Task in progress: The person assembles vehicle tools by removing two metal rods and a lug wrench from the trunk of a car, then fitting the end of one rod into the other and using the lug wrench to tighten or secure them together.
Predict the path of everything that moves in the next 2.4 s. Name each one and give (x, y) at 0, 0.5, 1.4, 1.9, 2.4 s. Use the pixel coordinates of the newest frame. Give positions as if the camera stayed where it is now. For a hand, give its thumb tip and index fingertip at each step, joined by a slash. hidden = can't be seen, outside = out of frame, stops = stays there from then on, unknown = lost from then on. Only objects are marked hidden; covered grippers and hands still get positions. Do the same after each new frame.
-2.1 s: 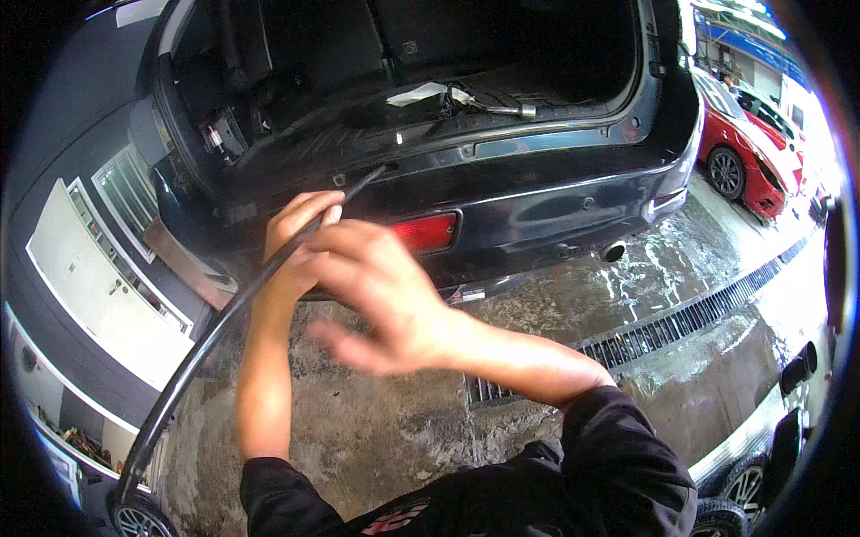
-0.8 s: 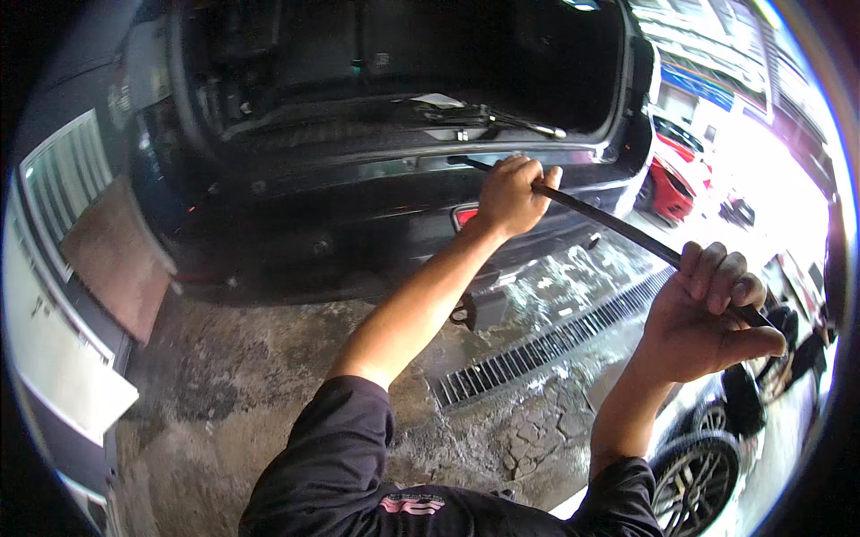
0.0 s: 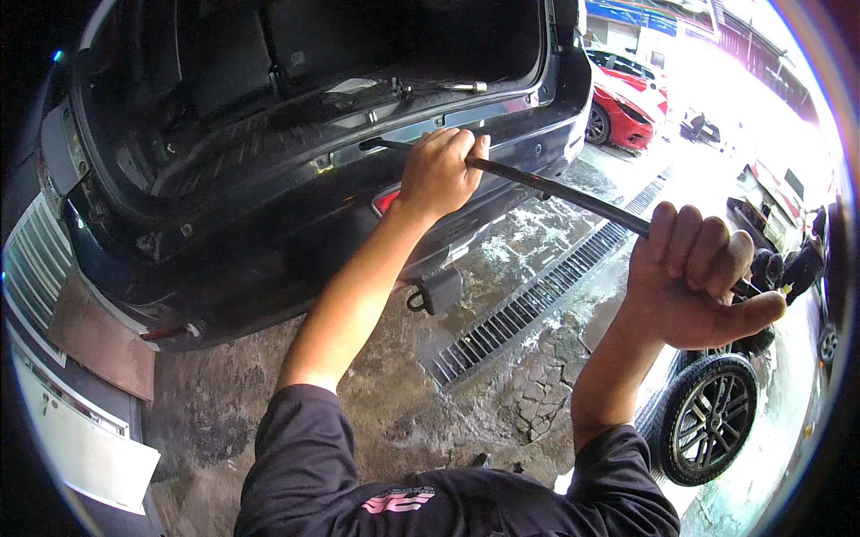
long black metal rod: (537, 183) (562, 185) (541, 218) (504, 188) (517, 198)
left hand: (485, 141)/(463, 158) (487, 152)/(453, 165) (525, 199)/(479, 197) (488, 168)/(461, 166) (488, 147)/(457, 165)
right hand: (783, 318)/(718, 295) (757, 282)/(731, 224) (693, 375)/(709, 295) (741, 384)/(767, 314) (752, 382)/(778, 329)

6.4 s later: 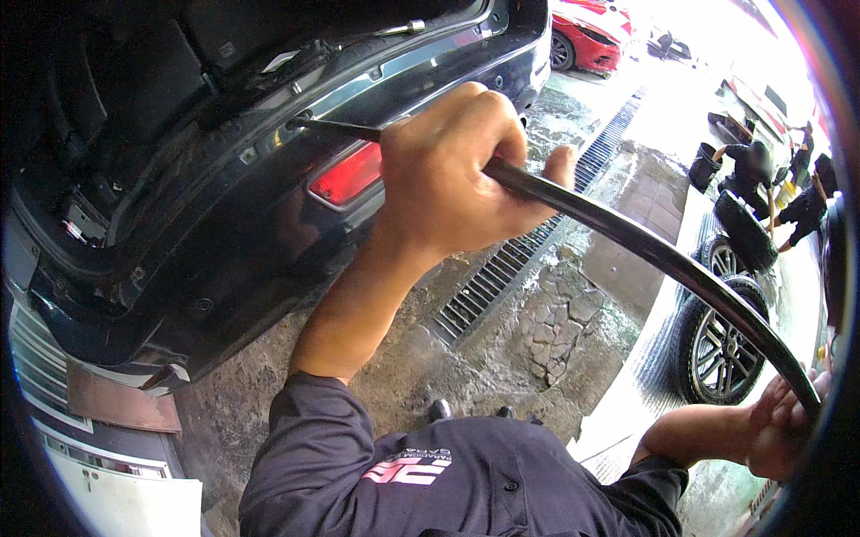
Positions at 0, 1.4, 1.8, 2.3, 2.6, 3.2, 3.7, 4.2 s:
long black metal rod: (558, 197) (508, 189) (507, 193) (521, 180) (528, 173) (463, 181) (487, 139) (499, 119)
left hand: (559, 154)/(499, 160) (422, 117)/(381, 135) (401, 109)/(370, 131) (408, 109)/(376, 123) (411, 98)/(380, 118) (367, 153)/(364, 126) (388, 121)/(364, 120) (414, 84)/(381, 95)

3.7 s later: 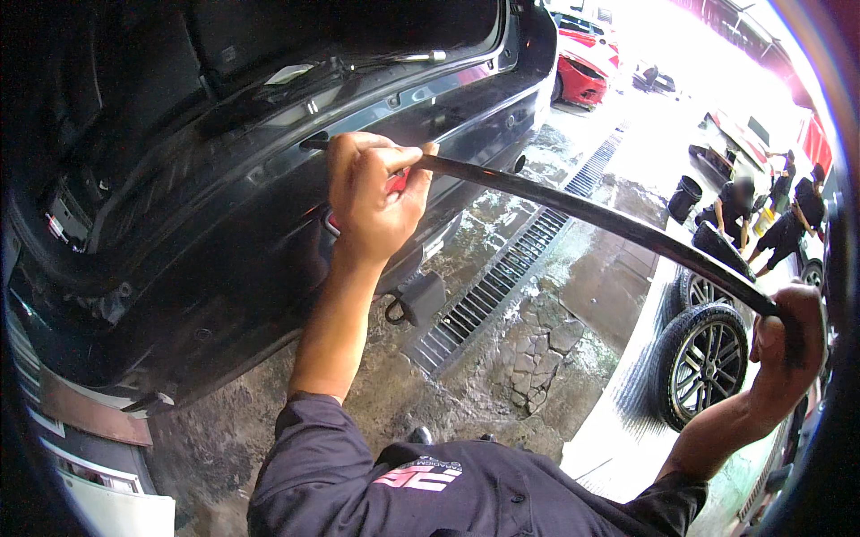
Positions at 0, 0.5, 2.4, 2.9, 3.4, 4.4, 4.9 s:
long black metal rod: (544, 196) (554, 176) (578, 138) (561, 149) (538, 237) (595, 235) (571, 223)
left hand: (431, 157)/(413, 155) (459, 123)/(425, 129) (476, 114)/(436, 131) (475, 110)/(447, 130) (477, 155)/(441, 181) (489, 152)/(446, 180) (478, 168)/(443, 175)
right hand: (771, 315)/(774, 310) (783, 265)/(774, 284) (760, 210)/(761, 175) unknown

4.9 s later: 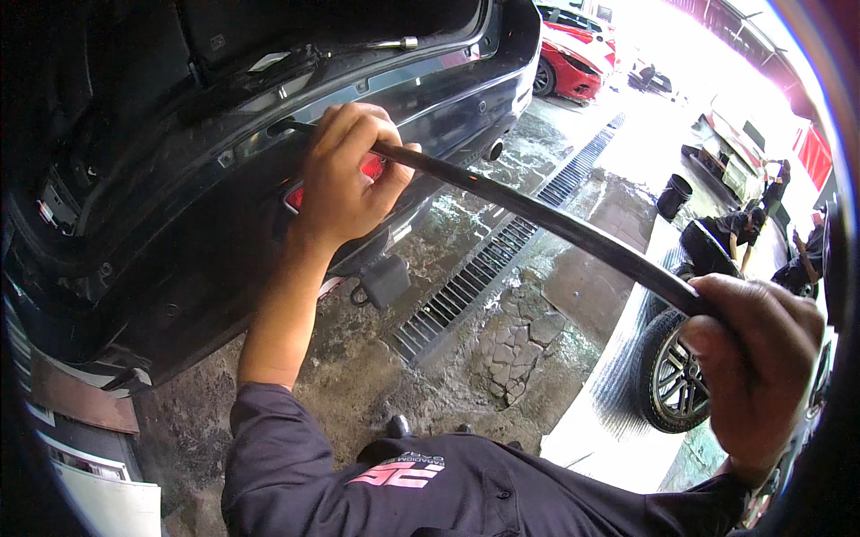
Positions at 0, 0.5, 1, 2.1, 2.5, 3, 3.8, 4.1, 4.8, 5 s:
long black metal rod: (504, 196) (485, 179) (484, 182) (502, 127) (484, 160) (456, 178) (482, 197) (435, 172) (402, 169) (389, 163)
left hand: (423, 147)/(388, 154) (407, 129)/(367, 152) (419, 133)/(382, 147) (421, 109)/(374, 129) (418, 127)/(375, 143) (406, 131)/(373, 150) (438, 165)/(380, 169) (384, 144)/(361, 141) (410, 135)/(371, 152) (396, 135)/(359, 153)
right hand: (684, 330)/(710, 291) (712, 280)/(720, 283) (693, 313)/(709, 269) (729, 200)/(726, 208) (711, 256)/(723, 250) (656, 286)/(670, 289) (629, 296)/(656, 260) (539, 249)/(565, 225) (459, 216)/(465, 216) (445, 200)/(448, 198)

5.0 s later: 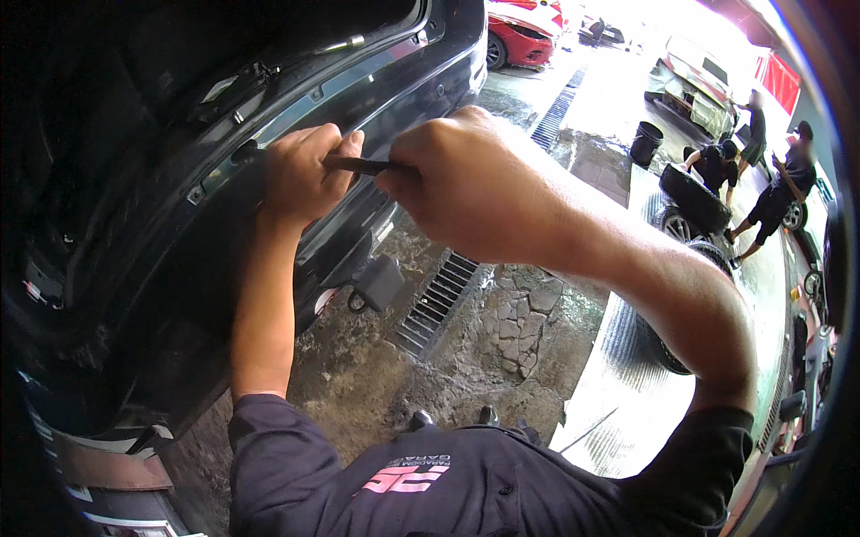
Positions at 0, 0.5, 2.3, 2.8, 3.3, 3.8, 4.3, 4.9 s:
long black metal rod: (360, 165) (359, 166) (629, 230) (643, 227) (560, 214) (393, 137) (184, 141) (216, 128)
left hand: (362, 135)/(328, 160) (345, 123)/(312, 160) (658, 240)/(622, 222) (725, 284)/(724, 272) (666, 242)/(642, 239) (247, 115)/(226, 125) (172, 155)/(154, 146) (200, 146)/(184, 153)

